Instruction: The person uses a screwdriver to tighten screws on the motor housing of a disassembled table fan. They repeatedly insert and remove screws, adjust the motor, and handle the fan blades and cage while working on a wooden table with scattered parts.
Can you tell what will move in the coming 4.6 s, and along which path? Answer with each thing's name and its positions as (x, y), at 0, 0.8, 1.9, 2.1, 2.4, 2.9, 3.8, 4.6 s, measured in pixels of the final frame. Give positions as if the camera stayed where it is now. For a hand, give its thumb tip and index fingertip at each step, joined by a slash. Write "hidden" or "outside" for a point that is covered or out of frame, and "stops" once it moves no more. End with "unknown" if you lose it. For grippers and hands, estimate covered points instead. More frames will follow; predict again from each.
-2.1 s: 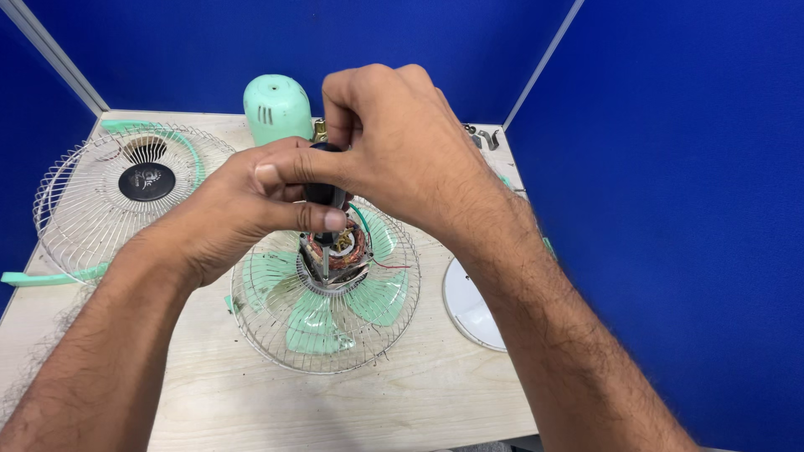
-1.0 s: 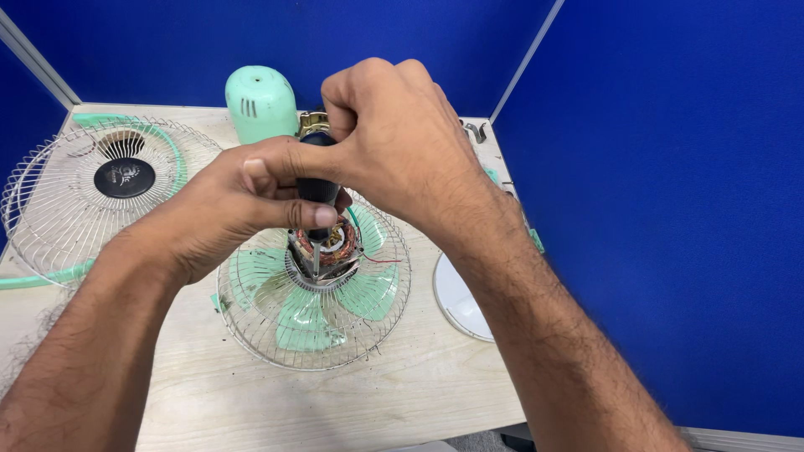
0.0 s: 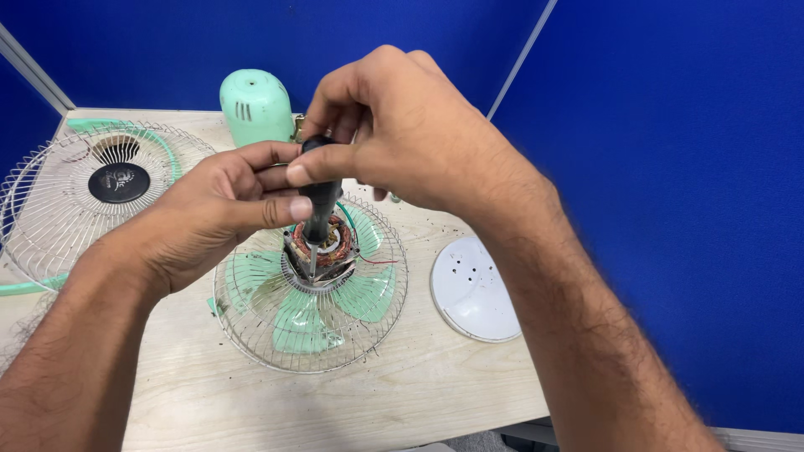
black-handled screwdriver: (319, 201) (314, 200) (317, 201) (320, 203) (316, 203) (333, 210) (321, 204) (362, 146)
left hand: (319, 207)/(326, 163) (328, 230)/(334, 188) (318, 221)/(327, 185) (329, 229)/(335, 186) (311, 212)/(319, 196) (353, 247)/(344, 210) (344, 241)/(340, 211) (277, 280)/(257, 256)
right hand: (297, 166)/(324, 146) (270, 156)/(354, 162) (302, 172)/(311, 146) (278, 160)/(358, 162) (276, 173)/(286, 132) (264, 165)/(322, 143) (272, 170)/(329, 164) (360, 110)/(374, 81)

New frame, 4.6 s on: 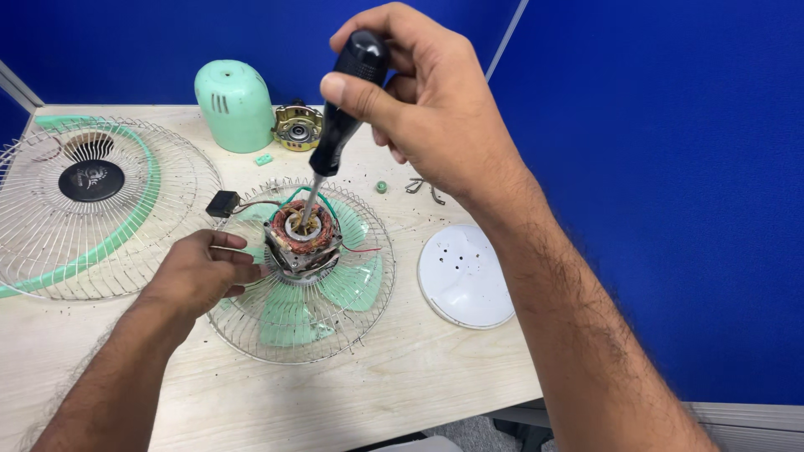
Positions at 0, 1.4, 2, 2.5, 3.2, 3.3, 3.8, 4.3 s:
black-handled screwdriver: (337, 128) (463, 147) (453, 145) (466, 141) (481, 164) (480, 168) (488, 165) (481, 182)
small dark screw: hidden (432, 123) (431, 126) (440, 113) (393, 140) (397, 144) (433, 135) (415, 162)
left hand: (262, 270)/(243, 247) (435, 217)/(431, 219) (429, 207)/(430, 213) (427, 205)/(426, 210) (368, 144)/(367, 147) (375, 144)/(378, 145) (392, 166)/(395, 164) (406, 180)/(407, 179)
right hand: (332, 89)/(346, 59) (468, 160)/(474, 150) (457, 158)/(462, 146) (478, 154)/(480, 142) (539, 174)/(511, 165) (539, 177)/(510, 168) (538, 179)/(516, 170) (533, 189)/(511, 185)

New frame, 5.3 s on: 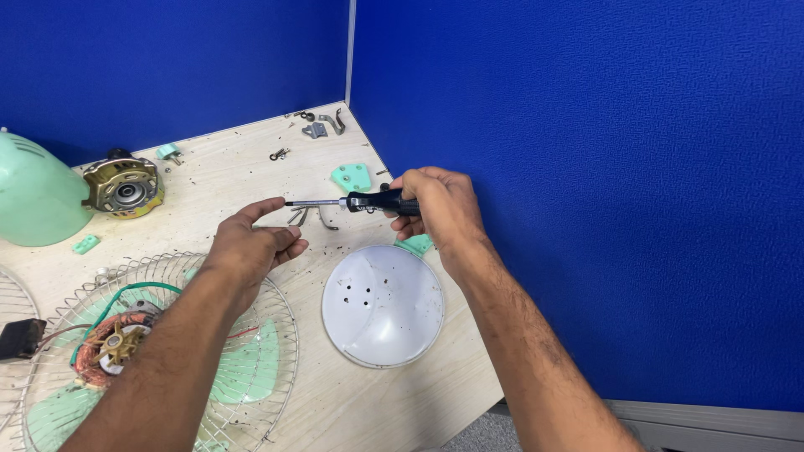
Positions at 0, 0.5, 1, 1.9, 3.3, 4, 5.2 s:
black-handled screwdriver: (359, 202) (364, 192) (363, 199) (383, 184) (148, 241) (99, 276) (101, 269)
small dark screw: (288, 203) (288, 195) (280, 211) (285, 191) (51, 368) (97, 342) hidden
left hand: (289, 234)/(281, 207) (292, 229)/(276, 197) (290, 216)/(297, 213) (290, 192)/(289, 167) (23, 374)/(20, 358) (79, 354)/(83, 343) (140, 399)/(125, 397)
right hand: (410, 193)/(394, 190) (416, 185)/(399, 182) (418, 184)/(398, 182) (434, 173)/(419, 174) (191, 206)/(196, 198) (112, 242)/(122, 219) (123, 230)/(132, 215)

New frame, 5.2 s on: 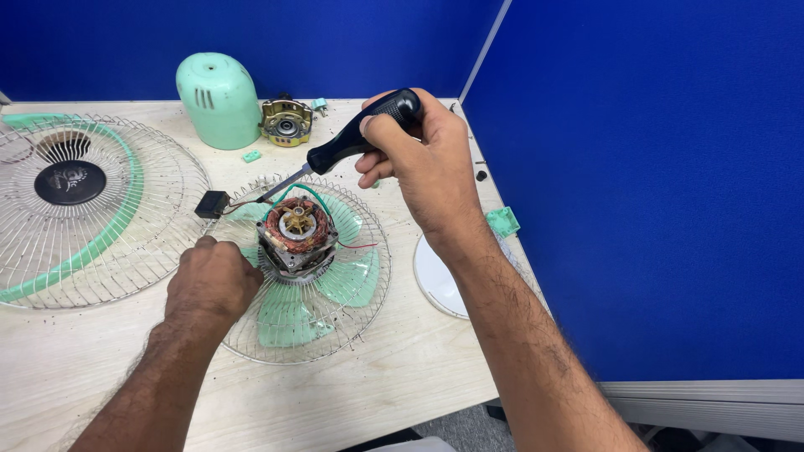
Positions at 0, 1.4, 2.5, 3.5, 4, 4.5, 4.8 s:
black-handled screwdriver: (339, 146) (329, 159) (340, 150) (266, 139) (265, 145) (261, 147) (261, 159)
small dark screw: hidden (233, 206) (255, 202) (260, 221) (257, 223) stops
left hand: (256, 279)/(243, 275) (224, 209)/(231, 212) (219, 212)/(230, 217) (260, 252)/(255, 225) (259, 245)/(256, 222) stops
right hand: (372, 121)/(366, 116) (370, 142)/(360, 133) (374, 132)/(365, 116) (265, 116)/(272, 95) (262, 121)/(272, 100) (257, 127)/(267, 107) (254, 143)/(260, 120)

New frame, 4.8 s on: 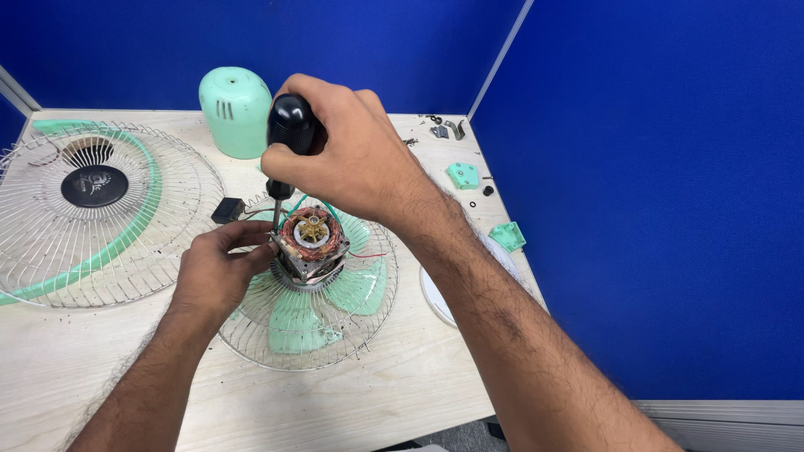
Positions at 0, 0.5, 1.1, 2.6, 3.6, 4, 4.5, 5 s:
black-handled screwdriver: (283, 169) (266, 161) (268, 162) (266, 140) (270, 144) (282, 154) (269, 147) (268, 140)
left hand: (273, 250)/(271, 231) (271, 243)/(265, 230) (296, 199)/(264, 184) (274, 136)/(266, 114) (291, 145)/(270, 92) (294, 156)/(272, 116) (291, 158)/(277, 119) (271, 149)/(279, 117)
right hand: (278, 154)/(284, 133) (247, 152)/(274, 110) (232, 132)/(274, 101) (240, 98)/(232, 66) (245, 96)/(272, 82) (227, 99)/(284, 87) (234, 108)/(257, 77) (254, 113)/(250, 73)

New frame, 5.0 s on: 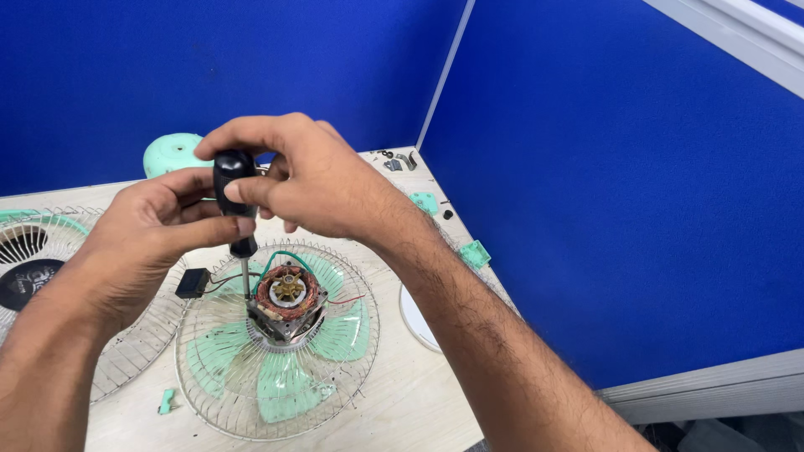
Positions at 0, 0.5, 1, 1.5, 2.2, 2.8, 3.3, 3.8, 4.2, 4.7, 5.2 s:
black-handled screwdriver: (240, 216) (222, 225) (225, 227) (204, 232) (214, 223) (211, 227) (221, 235) (225, 213) (233, 209) (237, 213) (235, 221)
small dark screw: (247, 301) (233, 304) (230, 309) (221, 302) (227, 303) (226, 305) (231, 301) (233, 298) (230, 299) (242, 299) (242, 302)
left hand: (244, 224)/(245, 189) (232, 231)/(239, 197) (222, 226)/(228, 195) (209, 230)/(211, 188) (220, 243)/(230, 199) (222, 236)/(208, 190) (235, 268)/(235, 237) (233, 305)/(221, 272) (231, 310)/(229, 293) (246, 305)/(240, 300) (244, 311)/(239, 300)
right hand: (225, 197)/(214, 159) (197, 193)/(181, 159) (179, 205)/(180, 159) (154, 211)/(162, 154) (170, 204)/(201, 157) (155, 204)/(180, 171) (131, 208)/(159, 150) (187, 204)/(207, 177) (197, 193)/(221, 164) (202, 195)/(231, 171) (182, 216)/(227, 176)

